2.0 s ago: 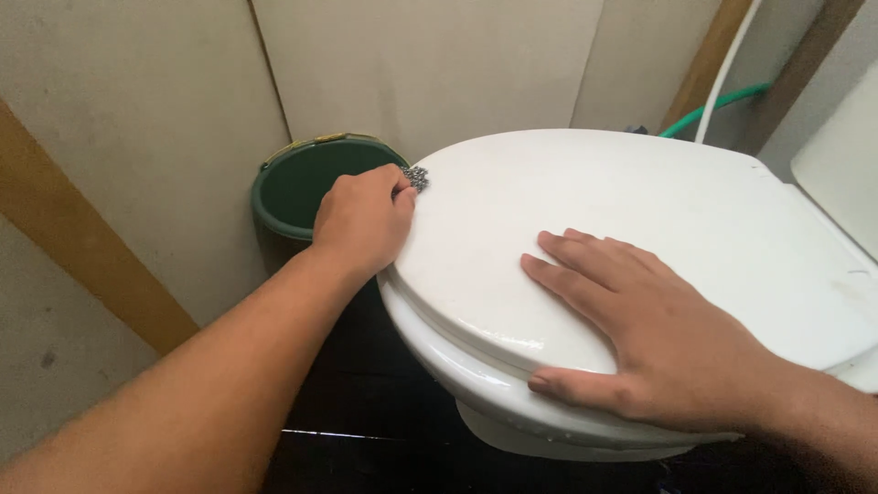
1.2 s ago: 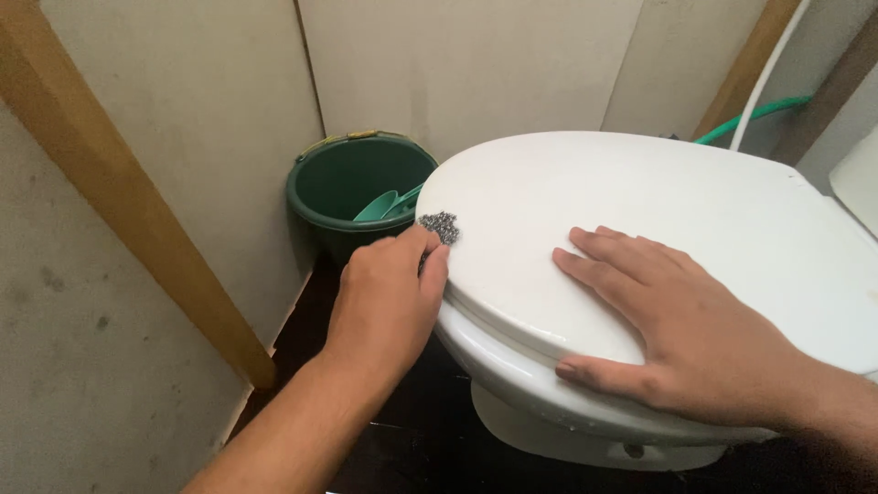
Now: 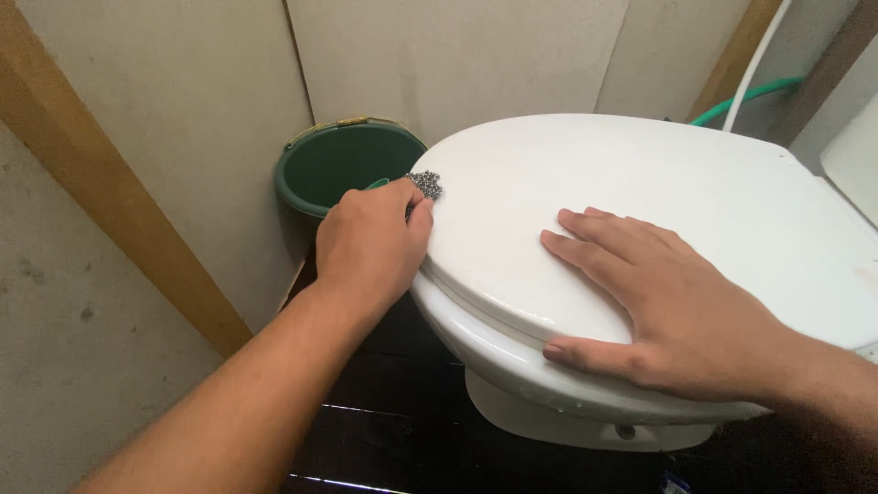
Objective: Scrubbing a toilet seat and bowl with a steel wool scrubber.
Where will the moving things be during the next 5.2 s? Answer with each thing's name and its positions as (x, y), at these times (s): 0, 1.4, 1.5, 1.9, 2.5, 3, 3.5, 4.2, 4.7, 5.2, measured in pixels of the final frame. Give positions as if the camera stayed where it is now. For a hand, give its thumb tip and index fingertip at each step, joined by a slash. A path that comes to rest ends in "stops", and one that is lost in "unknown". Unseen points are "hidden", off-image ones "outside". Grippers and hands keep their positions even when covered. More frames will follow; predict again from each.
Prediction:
steel wool scrubber: (423, 187) (429, 204) (428, 200) (427, 172) (429, 209) (426, 173) (428, 202) (425, 172) (439, 212) (513, 224)
left hand: (427, 207)/(418, 211) (433, 225)/(421, 233) (432, 217)/(420, 225) (427, 187)/(419, 194) (434, 236)/(424, 242) (425, 189)/(418, 192) (431, 223)/(423, 227) (424, 187)/(416, 190) (446, 233)/(436, 235) (529, 256)/(519, 218)
right hand: (559, 349)/(559, 243) (565, 286)/(545, 239) (564, 287)/(545, 239) (565, 290)/(544, 236) (563, 294)/(550, 242) (562, 294)/(550, 242) (559, 299)/(549, 241) (554, 301)/(544, 243) (579, 281)/(563, 214) (625, 230)/(621, 177)

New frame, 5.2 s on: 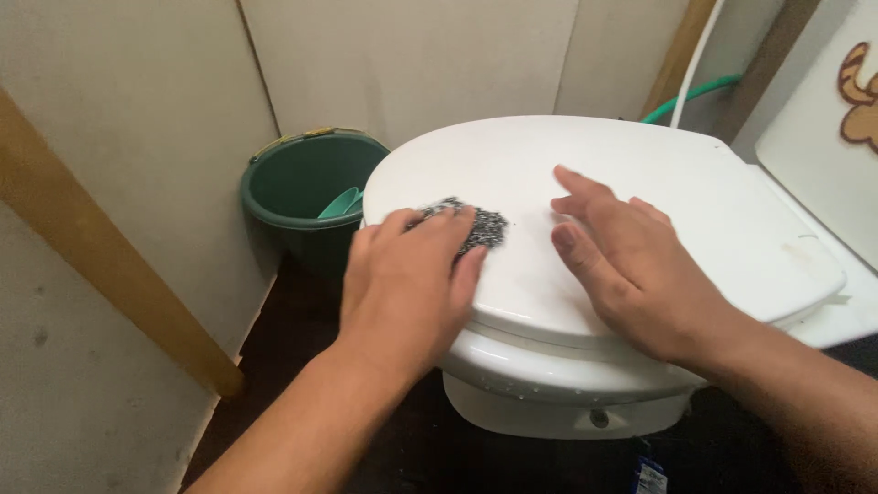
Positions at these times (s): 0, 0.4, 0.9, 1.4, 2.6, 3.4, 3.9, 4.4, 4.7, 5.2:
steel wool scrubber: (462, 225) (512, 206) (507, 227) (513, 212) (540, 216) (563, 214) (632, 207) (676, 201) (588, 233) (724, 199)
left hand: (478, 255)/(468, 219) (536, 251)/(539, 228) (505, 278)/(470, 183) (475, 275)/(414, 200) (481, 276)/(414, 204) (483, 279)/(417, 203) (485, 275)/(423, 205) (528, 258)/(478, 205) stops
right hand: (561, 224)/(562, 175) (550, 245)/(529, 189) (527, 287)/(500, 211) (526, 261)/(496, 209) (536, 285)/(522, 224) (549, 279)/(533, 224) (621, 264)/(601, 209) (647, 253)/(642, 205) (575, 318)/(554, 250) (698, 246)/(687, 196)

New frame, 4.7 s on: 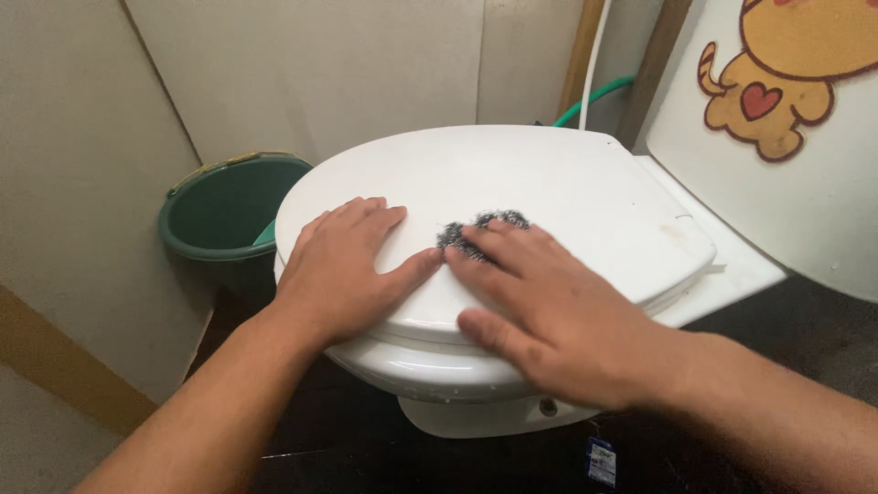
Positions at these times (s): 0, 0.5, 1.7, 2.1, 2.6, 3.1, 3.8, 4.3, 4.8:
steel wool scrubber: (480, 235) (603, 192) (599, 205) (651, 205) (506, 220) (468, 209) (594, 167) (491, 172) (411, 192)
left hand: (433, 258)/(394, 216) (436, 258)/(397, 216) (430, 254)/(396, 215) (429, 254)/(397, 212) (434, 248)/(400, 211) (423, 249)/(396, 206) (418, 251)/(390, 215) (420, 265)/(385, 211) (418, 274)/(371, 206)
right hand: (470, 314)/(458, 253) (584, 236)/(578, 192) (586, 254)/(576, 215) (622, 248)/(628, 215) (481, 278)/(480, 236) (440, 264)/(444, 212) (576, 200)/(594, 170) (457, 214)/(469, 180) (400, 234)/(396, 206)

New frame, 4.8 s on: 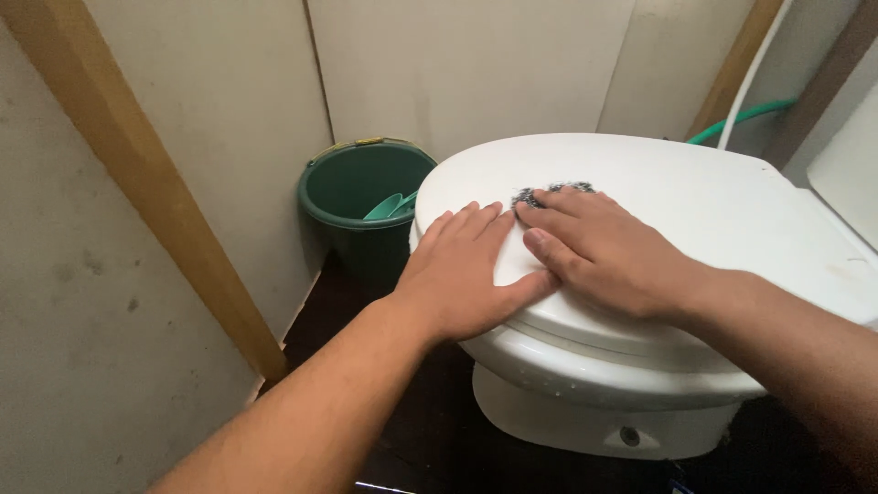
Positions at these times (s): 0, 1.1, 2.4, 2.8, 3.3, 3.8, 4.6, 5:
steel wool scrubber: (549, 198) (700, 211) (749, 211) (619, 230) (621, 246) (772, 208) (656, 228) (638, 223)
left hand: (553, 280)/(503, 206) (554, 276)/(502, 210) (556, 275)/(503, 216) (526, 255)/(507, 215) (522, 259)/(506, 218) (522, 261)/(504, 217) (527, 262)/(506, 217) (466, 240)/(422, 188)
right hand: (536, 237)/(526, 209) (678, 221)/(700, 208) (735, 218)/(752, 239) (605, 242)/(620, 239) (604, 263)/(620, 244) (763, 219)/(783, 216) (637, 243)/(659, 226) (627, 237)/(639, 219)

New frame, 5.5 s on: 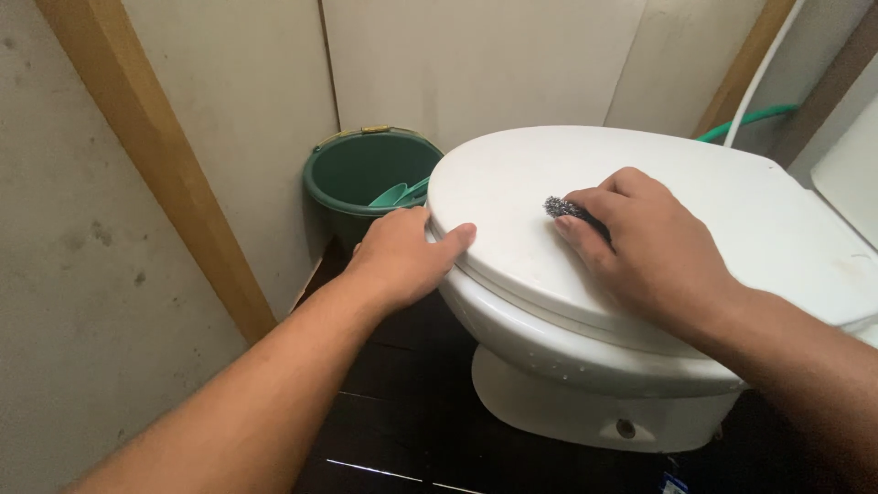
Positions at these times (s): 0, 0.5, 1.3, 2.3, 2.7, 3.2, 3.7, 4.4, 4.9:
steel wool scrubber: (573, 214) (566, 221) (560, 227) (693, 140) (842, 57) outside outside outside outside
white toilet lid: (648, 232) (648, 232) (649, 214) (661, 111) (732, 40) outside outside outside outside
left hand: (471, 234)/(439, 227) (467, 232)/(448, 223) (461, 201)/(457, 189) (508, 59)/(486, 75) outside/(574, 26) outside outside outside outside
right hand: (564, 227)/(575, 211) (561, 238)/(568, 215) (536, 255)/(540, 204) (632, 197)/(650, 103) (745, 115)/outside outside outside outside outside

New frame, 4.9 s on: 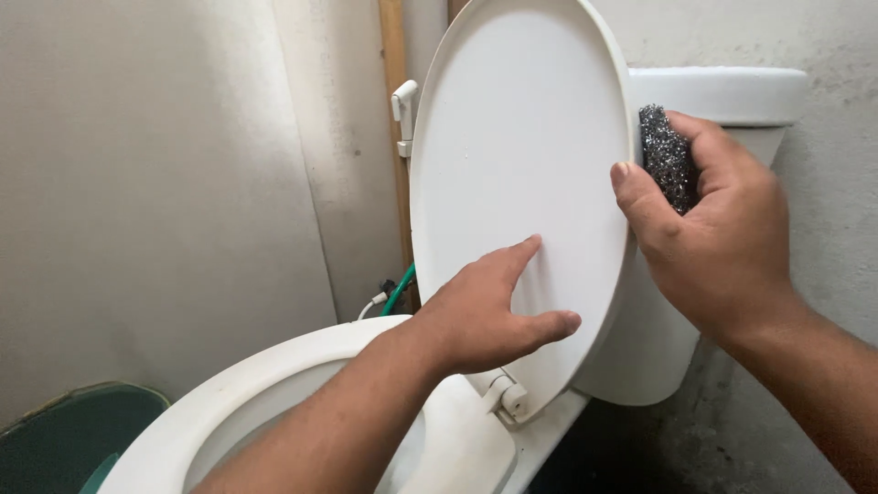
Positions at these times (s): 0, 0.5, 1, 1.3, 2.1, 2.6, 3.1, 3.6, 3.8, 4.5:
steel wool scrubber: (665, 158) (708, 171) (542, 249) (442, 311) (355, 447) outside outside outside outside outside
white toilet lid: (521, 199) (545, 207) (432, 330) stops
left hand: (570, 324)/(526, 241) (599, 335)/(553, 252) (501, 353)/(463, 263) (414, 403)/(377, 303) outside/(247, 447) outside outside outside outside outside
right hand: (624, 173)/(653, 134) (666, 188)/(691, 136) (543, 262)/(519, 213) (446, 324)/(419, 284) (354, 469)/(331, 419) outside outside outside outside outside/(374, 493)

